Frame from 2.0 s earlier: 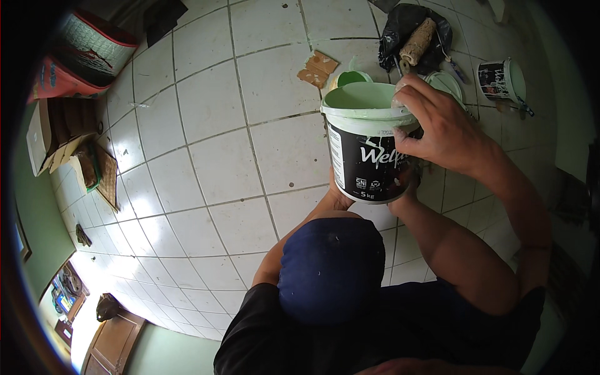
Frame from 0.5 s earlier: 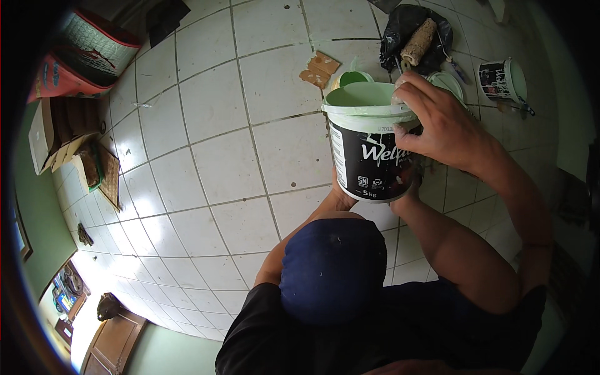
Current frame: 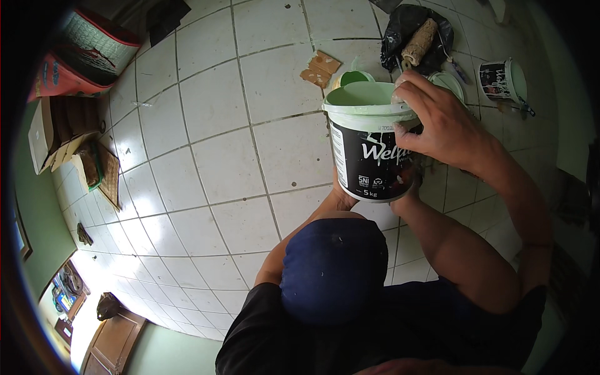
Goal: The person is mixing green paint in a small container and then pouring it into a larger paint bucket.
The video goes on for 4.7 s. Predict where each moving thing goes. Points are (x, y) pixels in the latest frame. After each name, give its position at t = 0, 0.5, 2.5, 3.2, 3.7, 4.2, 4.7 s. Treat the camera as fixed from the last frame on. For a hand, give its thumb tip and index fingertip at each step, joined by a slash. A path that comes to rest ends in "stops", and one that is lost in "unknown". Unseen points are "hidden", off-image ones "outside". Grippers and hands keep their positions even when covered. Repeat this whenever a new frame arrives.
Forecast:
black-labelled 5 kg paint bucket: (370, 142) (370, 143) (369, 143) (369, 142) (368, 143) (372, 142) (375, 154)
right hand: (402, 129)/(398, 97) (401, 129)/(396, 96) (398, 127)/(395, 95) (399, 126)/(394, 93) (396, 138)/(396, 111) (401, 161)/(400, 139) (409, 199)/(413, 175)

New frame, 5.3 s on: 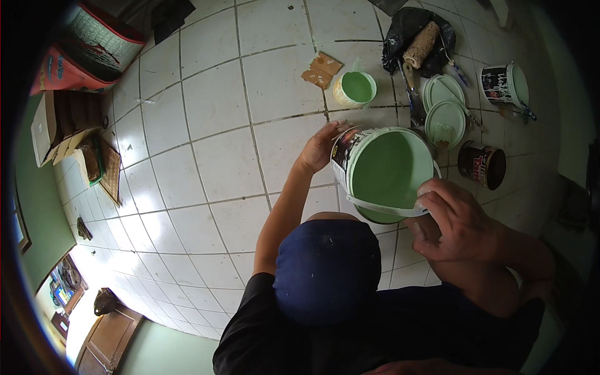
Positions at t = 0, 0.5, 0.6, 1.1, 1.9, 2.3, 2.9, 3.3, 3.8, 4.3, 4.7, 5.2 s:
black-labelled 5 kg paint bucket: (385, 172) (390, 172) (392, 173) (396, 174) (394, 148) (391, 151) (391, 149) (394, 150) (415, 145) (408, 111) (378, 93) (374, 91)
small yellowish paint cup: (355, 89) (355, 89) (355, 89) (355, 89) (355, 89) (355, 89) (355, 89) (355, 89) (361, 88) (340, 103) (339, 127) (340, 125)
left hand: (335, 122)/(350, 125) (337, 121)/(356, 114) (345, 125)/(365, 119) (359, 130)/(376, 117) (352, 120)/(357, 82) (342, 104)/(358, 90) (348, 112)/(363, 101) (334, 121)/(318, 84) (365, 109)/(335, 71) (343, 120)/(308, 89) (333, 138)/(302, 110) (324, 138)/(294, 113)
right hand: (422, 230)/(424, 205) (433, 223)/(432, 209) (433, 227)/(433, 208) (432, 224)/(434, 199) (437, 196)/(438, 163) (429, 197)/(433, 168) (427, 195)/(432, 167) (431, 197)/(435, 168) (474, 179)/(474, 153) (457, 105)/(455, 108) (403, 74)/(414, 79) (438, 151)/(450, 148)

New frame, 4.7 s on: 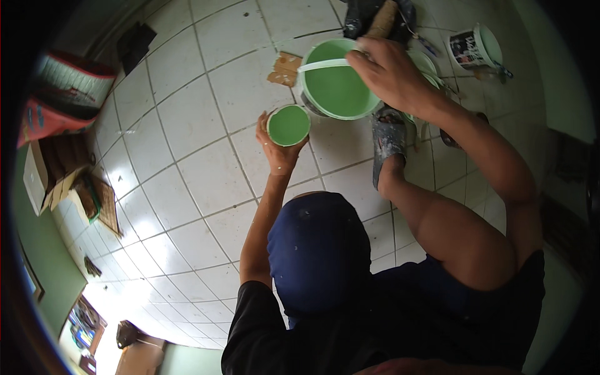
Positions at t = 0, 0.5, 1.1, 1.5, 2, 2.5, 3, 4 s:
small yellowish paint cup: (288, 126) (274, 129) (266, 127) (266, 129) (266, 125) (268, 126) (247, 134) (241, 140)
round white bucket lid: (419, 95) (419, 95) (419, 95) (419, 95) (419, 92) (439, 77) (377, 92) (338, 74)
paintbrush with green-coated bristles: hidden (418, 114) (415, 118) (431, 98) (454, 95) (488, 80) (472, 119) (357, 105)
left hand: (307, 133)/(271, 112) (298, 135)/(263, 117) (294, 129)/(267, 114) (293, 131)/(267, 118) (294, 127)/(267, 113) (293, 127)/(271, 117) (275, 133)/(242, 126) (268, 137)/(237, 131)
right hand: (356, 57)/(369, 60) (416, 126)/(428, 121) (411, 134)/(420, 133) (424, 114)/(434, 117) (435, 107)/(440, 111) (456, 97)/(461, 94) (427, 130)/(433, 120) (374, 117)/(370, 98)

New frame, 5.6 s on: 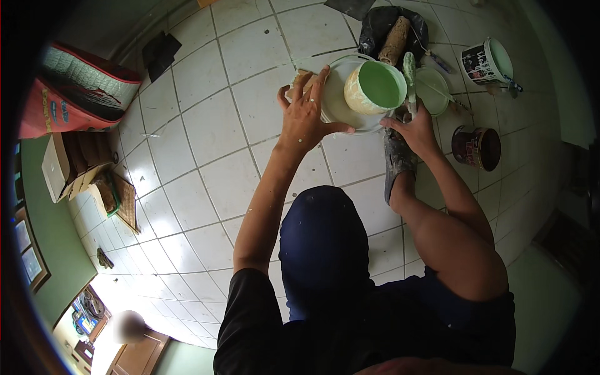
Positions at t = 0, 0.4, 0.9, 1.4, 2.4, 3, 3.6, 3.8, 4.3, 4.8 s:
small yellowish paint cup: (374, 88) (374, 88) (374, 88) (374, 88) (374, 88) (374, 88) (374, 88) (374, 88) (373, 96) (375, 105)
paintbrush with green-coated bristles: (411, 81) (422, 74) (381, 77) (386, 78) stops
left hand: (352, 138)/(327, 71) (349, 138)/(304, 81) (315, 123)/(267, 98) (248, 138)/(218, 140) (251, 151)/(237, 150) (246, 147)/(231, 150) (309, 234)/(295, 241) (357, 170)/(316, 156) (394, 117)/(348, 79) (389, 114)/(352, 85)
right hand: (381, 123)/(400, 97) (399, 121)/(421, 99) (400, 128)/(415, 99) (455, 120)/(478, 37) (302, 164)/(279, 123) (299, 165)/(270, 125) (363, 223)/(366, 194) (446, 179)/(446, 180) (429, 110)/(421, 122) (437, 108)/(422, 128)

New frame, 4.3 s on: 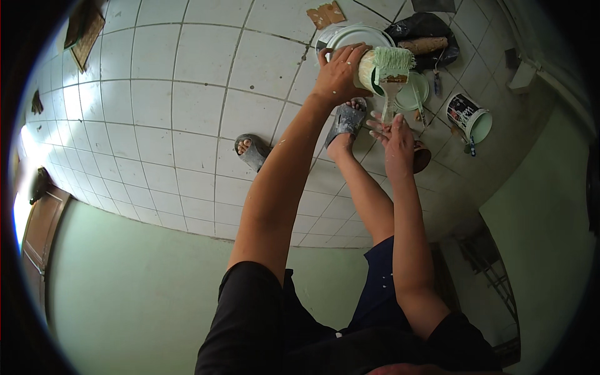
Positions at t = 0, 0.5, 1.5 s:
small yellowish paint cup: (374, 72) (370, 79) outside
paintbrush with green-coated bristles: (392, 77) (394, 80) outside
left hand: (374, 94)/(368, 47) (372, 89)/(367, 53) outside
right hand: (401, 114)/(388, 112) (406, 118)/(387, 118) (459, 374)/(451, 353)

